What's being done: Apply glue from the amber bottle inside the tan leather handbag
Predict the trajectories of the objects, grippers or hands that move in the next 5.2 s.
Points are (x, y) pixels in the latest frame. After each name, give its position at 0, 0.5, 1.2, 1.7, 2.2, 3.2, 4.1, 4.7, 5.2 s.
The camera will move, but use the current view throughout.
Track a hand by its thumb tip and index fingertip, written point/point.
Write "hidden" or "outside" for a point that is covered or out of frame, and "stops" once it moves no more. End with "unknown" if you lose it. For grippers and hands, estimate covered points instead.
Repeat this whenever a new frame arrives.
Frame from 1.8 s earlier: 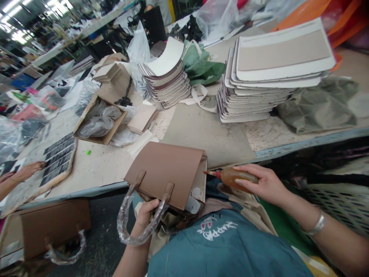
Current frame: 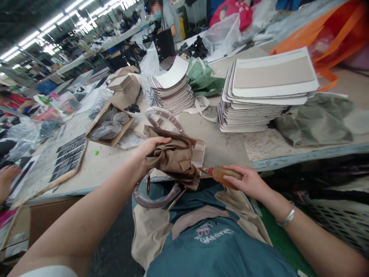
tan leather handbag: (172, 158) (177, 150) (177, 151) (179, 148) stops
amber glue bottle: (225, 175) (230, 172) (227, 169) (227, 161) (228, 155) (231, 139) (230, 147) (231, 147) (233, 140)
left hand: (170, 142)/(176, 144) (177, 136)/(182, 135) (175, 137)/(180, 139) (176, 136)/(181, 138) (178, 135)/(182, 137) (176, 132)/(180, 135) stops
right hand: (226, 177)/(223, 169) (232, 174)/(230, 165) (230, 173)/(227, 163) (230, 163)/(227, 154) (231, 158)/(228, 150) (237, 148)/(232, 136) (233, 151)/(229, 141) (234, 152)/(232, 141) (237, 147)/(236, 133)

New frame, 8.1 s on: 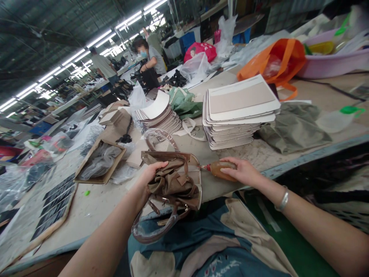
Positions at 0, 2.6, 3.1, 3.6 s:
tan leather handbag: (172, 178) (171, 195) (173, 200) (177, 193)
amber glue bottle: (222, 170) (270, 156) stops
left hand: (169, 165)/(174, 166) (194, 274)/(200, 251) (169, 241)/(177, 229) (183, 207)/(192, 204)
right hand: (224, 169)/(221, 163) (180, 211)/(179, 209) (188, 212)/(190, 214) (198, 214)/(197, 201)

